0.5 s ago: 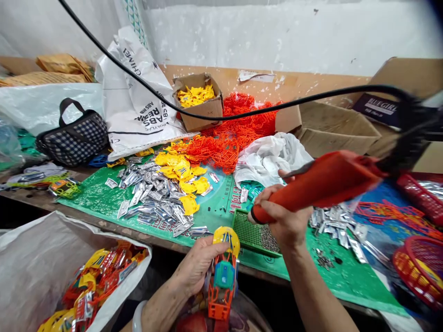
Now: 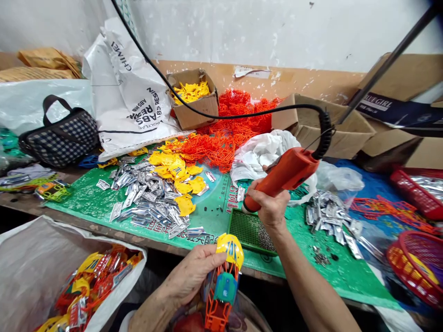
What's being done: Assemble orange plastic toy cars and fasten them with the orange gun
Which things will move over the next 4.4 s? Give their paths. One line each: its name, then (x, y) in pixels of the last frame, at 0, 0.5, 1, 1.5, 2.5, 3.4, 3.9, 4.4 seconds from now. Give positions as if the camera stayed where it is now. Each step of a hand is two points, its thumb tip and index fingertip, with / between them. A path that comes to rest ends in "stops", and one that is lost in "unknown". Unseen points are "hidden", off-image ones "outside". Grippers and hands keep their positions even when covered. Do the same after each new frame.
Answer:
orange electric screwdriver gun: (282, 177) (279, 178) (277, 179) (310, 176) (289, 191) (294, 192) (128, 207) (95, 206)
orange toy car with yellow hood: (224, 281) (221, 277) (219, 267) (220, 264) (220, 268) (215, 272) (96, 296) hidden
left hand: (231, 255)/(233, 269) (227, 250)/(225, 254) (219, 238)/(221, 246) (222, 235)/(220, 241) (222, 237)/(220, 243) (219, 240)/(217, 245) (94, 284)/(113, 267) unknown
right hand: (250, 190)/(253, 190) (247, 191)/(250, 190) (247, 193)/(250, 191) (257, 199)/(264, 185) (234, 218)/(240, 209) (247, 223)/(256, 213) (68, 269)/(92, 248) (56, 239)/(71, 233)

